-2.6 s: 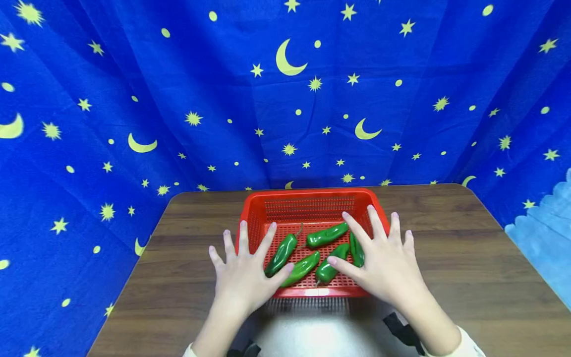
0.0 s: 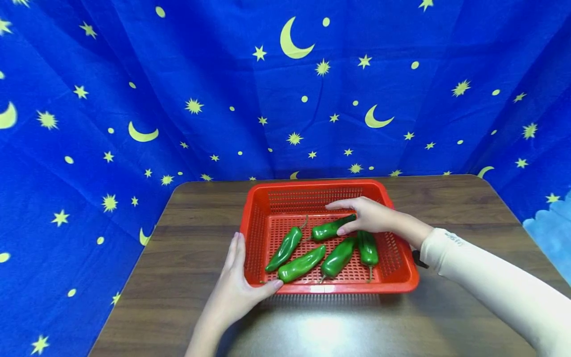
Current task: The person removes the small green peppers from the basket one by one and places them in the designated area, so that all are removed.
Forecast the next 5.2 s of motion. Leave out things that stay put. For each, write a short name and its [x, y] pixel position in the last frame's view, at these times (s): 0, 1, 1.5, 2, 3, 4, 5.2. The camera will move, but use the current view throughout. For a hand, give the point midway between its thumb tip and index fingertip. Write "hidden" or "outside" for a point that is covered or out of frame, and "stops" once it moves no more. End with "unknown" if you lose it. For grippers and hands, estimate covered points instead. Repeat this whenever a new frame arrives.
green pepper: [333, 229] [333, 230] [334, 232] [333, 224] [368, 191] [441, 208] [440, 227]
right hand: [329, 221] [328, 232] [329, 234] [327, 227] [363, 192] [436, 208] [435, 225]

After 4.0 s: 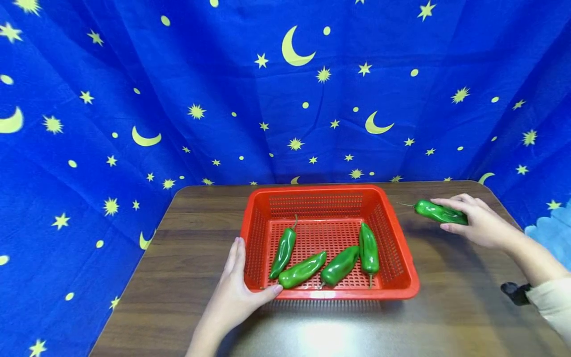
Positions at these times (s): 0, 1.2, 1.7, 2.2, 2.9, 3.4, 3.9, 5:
green pepper: [441, 213] [438, 232] stops
right hand: [436, 213] [435, 231] [408, 200] [353, 188] [294, 205] [281, 231] [275, 250] [263, 249]

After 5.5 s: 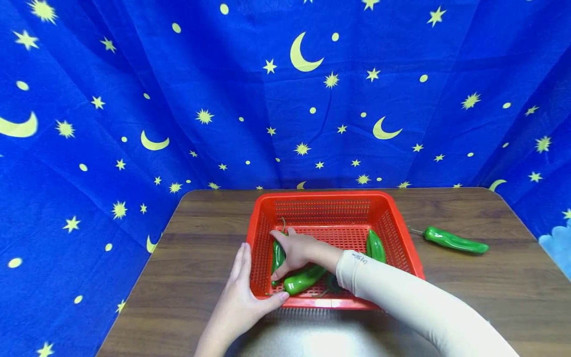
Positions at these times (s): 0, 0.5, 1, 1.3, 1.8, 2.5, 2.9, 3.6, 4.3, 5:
green pepper: [278, 257] [277, 257] [280, 254] [285, 245] [316, 219] [410, 221] [449, 249] [447, 272] stops
right hand: [268, 254] [268, 255] [270, 256] [275, 245] [303, 217] [400, 219] [443, 244] [440, 267] [446, 251] [374, 213]

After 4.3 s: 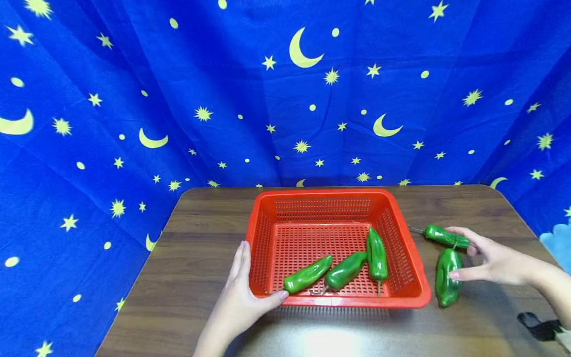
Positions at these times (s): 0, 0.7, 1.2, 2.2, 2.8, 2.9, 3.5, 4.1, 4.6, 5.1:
light green pepper: [308, 275] [308, 275] [308, 275] [308, 275] [304, 274] [303, 269] [317, 222] [360, 210] [417, 207] [476, 230]
right hand: [447, 250] [374, 211] [326, 223] [301, 280] [300, 277] [300, 272] [311, 227] [354, 211] [410, 209] [467, 231]

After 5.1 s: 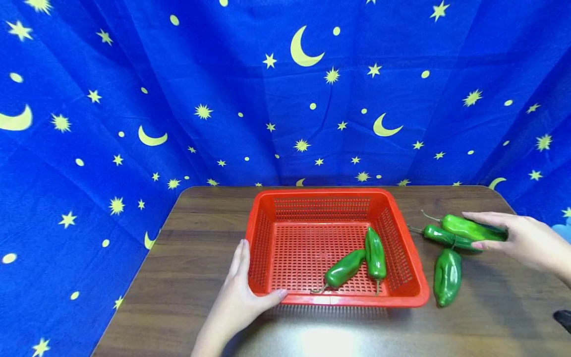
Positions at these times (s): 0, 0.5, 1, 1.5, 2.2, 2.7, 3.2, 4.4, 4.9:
light green pepper: [475, 230] [494, 257] [489, 267] [490, 273] stops
right hand: [466, 231] [486, 260] [485, 271] [478, 252] [395, 216] [352, 231] [338, 257] [341, 267] [343, 269]

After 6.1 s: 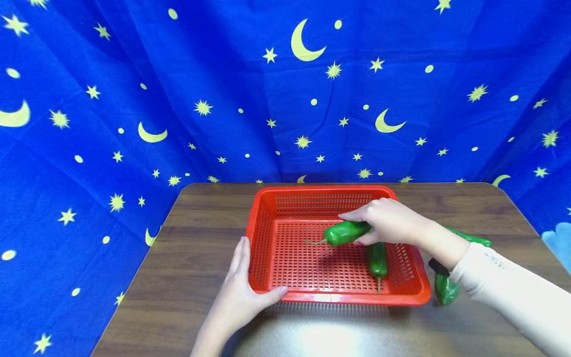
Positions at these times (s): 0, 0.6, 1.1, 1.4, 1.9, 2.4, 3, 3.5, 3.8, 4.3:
green pepper: [348, 232] [387, 212] [447, 208] [450, 207] [441, 210] [440, 214] [450, 216] stops
right hand: [345, 233] [385, 213] [442, 211] [444, 211] [438, 214] [441, 219] [426, 200] [386, 216] [376, 229] [371, 250]

